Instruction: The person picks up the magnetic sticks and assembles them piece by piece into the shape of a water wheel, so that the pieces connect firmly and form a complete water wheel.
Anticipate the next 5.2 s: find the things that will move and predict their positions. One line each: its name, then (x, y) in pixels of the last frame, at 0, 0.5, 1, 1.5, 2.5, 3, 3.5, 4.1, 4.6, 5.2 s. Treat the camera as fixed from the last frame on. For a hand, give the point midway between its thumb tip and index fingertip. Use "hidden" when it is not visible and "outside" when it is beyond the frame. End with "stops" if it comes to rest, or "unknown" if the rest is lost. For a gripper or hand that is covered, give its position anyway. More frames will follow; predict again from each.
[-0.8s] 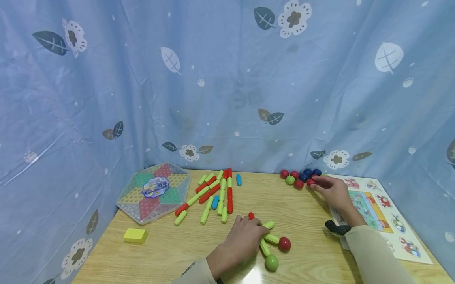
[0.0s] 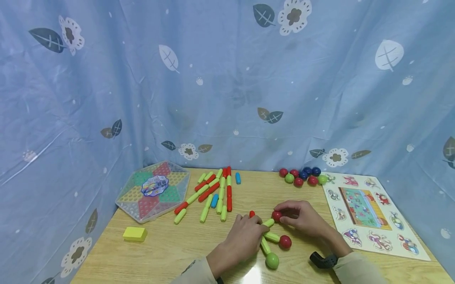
magnetic wheel assembly with blue hub: (264, 237) (264, 236) (265, 237) (268, 241) (268, 242) (269, 242) (270, 243) (271, 245) (269, 240) (271, 238)
red magnetic ball: (285, 242) (284, 242) (285, 245) (288, 260) (287, 262) (288, 262) (287, 268) (281, 277) (259, 271) (263, 270)
red magnetic ball: (277, 215) (276, 216) (279, 219) (288, 233) (290, 236) (291, 236) (293, 240) (297, 256) (286, 267) (289, 266)
red magnetic ball: (312, 181) (312, 181) (312, 181) (301, 198) (273, 211) (271, 211) (272, 214) (283, 223) (292, 235) (294, 233)
green magnetic ball: (322, 179) (322, 179) (322, 179) (322, 179) (322, 179) (322, 179) (322, 179) (320, 188) (320, 190) (283, 206)
left hand: (267, 235) (268, 235) (269, 233) (272, 239) (273, 240) (273, 240) (274, 242) (275, 247) (271, 241) (276, 239)
right hand: (279, 216) (278, 217) (285, 213) (309, 194) (277, 212) (273, 213) (275, 214) (324, 185) (320, 191) (285, 205)

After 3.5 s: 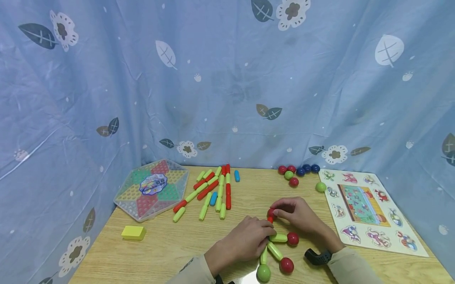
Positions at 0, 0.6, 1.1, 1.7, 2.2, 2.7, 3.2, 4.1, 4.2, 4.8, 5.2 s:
red magnetic ball: (287, 266) (280, 274) (258, 269) (263, 268) stops
red magnetic ball: (292, 238) (296, 254) (285, 265) (288, 264) stops
red magnetic ball: (272, 213) (283, 223) (292, 234) (294, 232) (296, 235) stops
green magnetic ball: (321, 187) (320, 187) (320, 189) (282, 205) (271, 207) (268, 209) stops
light green magnetic stick: (179, 215) (179, 215) (179, 215) (179, 215) (179, 215) (179, 215) (179, 215) hidden hidden (182, 216) (216, 226)
left hand: (273, 240) (274, 245) (271, 239) (275, 237) (275, 240) (275, 240) (276, 241) (184, 217) (179, 215) (185, 218) (217, 226)
right hand: (274, 212) (323, 182) (319, 188) (284, 203) (272, 205) (270, 208) (272, 209) (286, 219) stops

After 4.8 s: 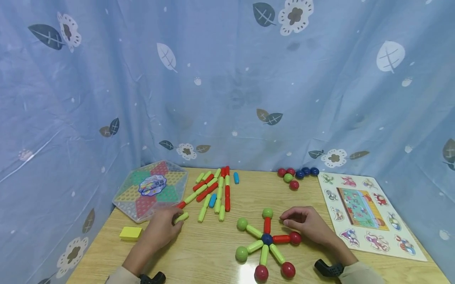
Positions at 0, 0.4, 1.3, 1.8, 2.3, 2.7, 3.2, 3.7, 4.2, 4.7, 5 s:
magnetic wheel assembly with blue hub: (267, 239) (267, 239) (267, 239) (270, 239) (269, 233) (277, 228) (284, 232) stops
red magnetic ball: (261, 273) (261, 273) (261, 273) (265, 274) (271, 267) (297, 257) (309, 257) stops
red magnetic ball: (287, 270) (287, 270) (287, 270) (292, 270) (294, 257) (306, 239) hidden hidden hidden hidden hidden
red magnetic ball: (294, 238) (294, 238) hidden hidden (293, 226) (290, 210) stops
green magnetic ball: (267, 213) (267, 213) (267, 213) (269, 214) (264, 208) (258, 208) (260, 214) stops
light green magnetic stick: (181, 218) (216, 228) (240, 236) (245, 238) (246, 239) (262, 246) (274, 255) stops
light green magnetic stick: (202, 215) (202, 215) (202, 215) (202, 215) (202, 215) (202, 215) (202, 215) (203, 212) (205, 210) (200, 214) (229, 220)
left hand: (184, 219) (216, 228) (243, 238) (248, 239) (247, 224) (254, 235) (255, 242) (200, 218) (209, 214) (206, 215) (231, 215)
right hand: (285, 222) (284, 222) (282, 229) (281, 240) (279, 230) (291, 211) (298, 225) stops

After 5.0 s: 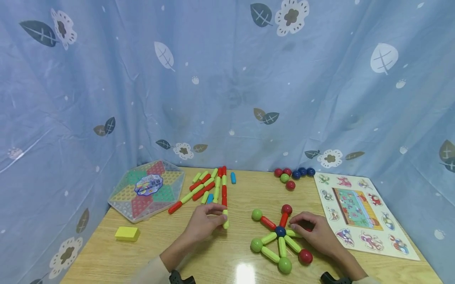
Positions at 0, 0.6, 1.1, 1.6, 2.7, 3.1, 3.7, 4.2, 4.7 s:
red magnetic ball: (305, 256) (305, 256) (306, 258) (306, 254) (307, 232) hidden hidden hidden hidden
red magnetic ball: hidden hidden hidden (306, 230) (294, 216) stops
red magnetic ball: (287, 209) (287, 209) (287, 210) (281, 209) (266, 208) stops
green magnetic ball: (257, 215) (257, 215) (256, 217) (252, 219) (253, 237) stops
light green magnetic stick: (270, 255) (270, 255) (271, 256) (272, 258) (291, 259) stops
light green magnetic stick: (225, 219) (256, 229) (257, 232) (255, 235) (264, 250) stops
light green magnetic stick: (218, 212) (218, 212) (218, 212) (218, 212) (218, 212) (218, 211) (219, 209) (226, 213) (251, 220)
left hand: (228, 215) (256, 220) (260, 221) (256, 224) (252, 238) (220, 218) (223, 212) (230, 214) (255, 220)
right hand: (293, 226) (291, 229) (292, 229) (289, 230) (296, 236) (300, 229) (299, 230) (298, 232) (298, 228)

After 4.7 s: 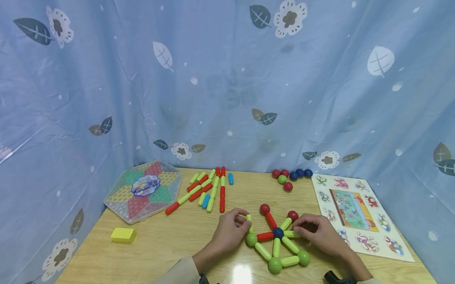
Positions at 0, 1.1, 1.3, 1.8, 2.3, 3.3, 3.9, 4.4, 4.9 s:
magnetic wheel assembly with blue hub: (278, 233) (281, 241) (281, 242) (284, 242) (281, 230) stops
red magnetic ball: (293, 216) hidden hidden (288, 217) (264, 209) (257, 215) stops
red magnetic ball: (264, 209) (258, 223) (257, 223) (256, 229) (260, 245) (264, 257) stops
green magnetic ball: (251, 239) (261, 254) (260, 255) (263, 262) (289, 263) (296, 266) stops
light green magnetic stick: (290, 261) (303, 266) (302, 267) (306, 267) (304, 253) (302, 229) stops
light green magnetic stick: (263, 252) (275, 264) (275, 265) (280, 269) (300, 253) stops
light green magnetic stick: (249, 222) (259, 236) (259, 236) (261, 247) (274, 253) (280, 261) stops
light green magnetic stick: (201, 200) (201, 200) (201, 200) (201, 200) (201, 200) (201, 200) (201, 201) (228, 219) (258, 237)
left hand: (252, 221) (261, 231) (261, 229) (261, 232) (265, 247) (202, 198) (203, 202) (229, 216) (260, 234)
right hand: (295, 229) (271, 235) (270, 235) (294, 244) (297, 222) (297, 217) stops

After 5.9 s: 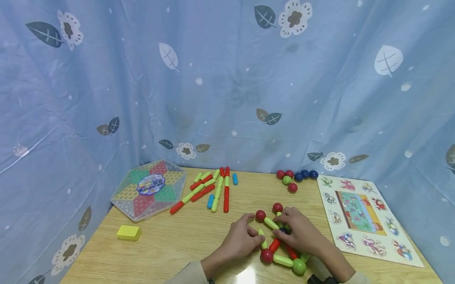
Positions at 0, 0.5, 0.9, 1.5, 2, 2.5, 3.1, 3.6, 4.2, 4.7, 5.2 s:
red magnetic ball: (277, 208) (275, 209) (275, 209) (276, 209) (269, 209) (259, 215) (257, 217) stops
red magnetic ball: (260, 215) (256, 224) (257, 226) (257, 227) (257, 234) (269, 249) (269, 251) stops
red magnetic ball: (267, 256) (268, 259) (271, 261) (271, 259) (279, 262) (301, 259) stops
green magnetic ball: (299, 267) (301, 267) (304, 268) (304, 267) (309, 259) hidden hidden hidden hidden hidden hidden
light green magnetic stick: (305, 257) hidden hidden hidden hidden (305, 221) hidden hidden hidden hidden hidden
light green magnetic stick: (283, 261) (285, 262) (287, 264) (287, 262) (294, 260) (308, 247) stops
light green magnetic stick: (263, 239) (263, 241) (265, 244) (265, 244) (267, 248) (285, 254) stops
short blue magnetic stick: (210, 201) (210, 201) (210, 201) (210, 201) (210, 201) (210, 201) (210, 201) (208, 200) (244, 217) (266, 237) (263, 239)
left hand: (262, 228) (262, 231) (263, 233) (262, 231) (260, 236) (260, 248) (210, 199) (209, 203) (245, 213) (263, 226) (262, 225)
right hand: (274, 230) (274, 232) (273, 234) (277, 241) (284, 232) (293, 216) (295, 210) stops

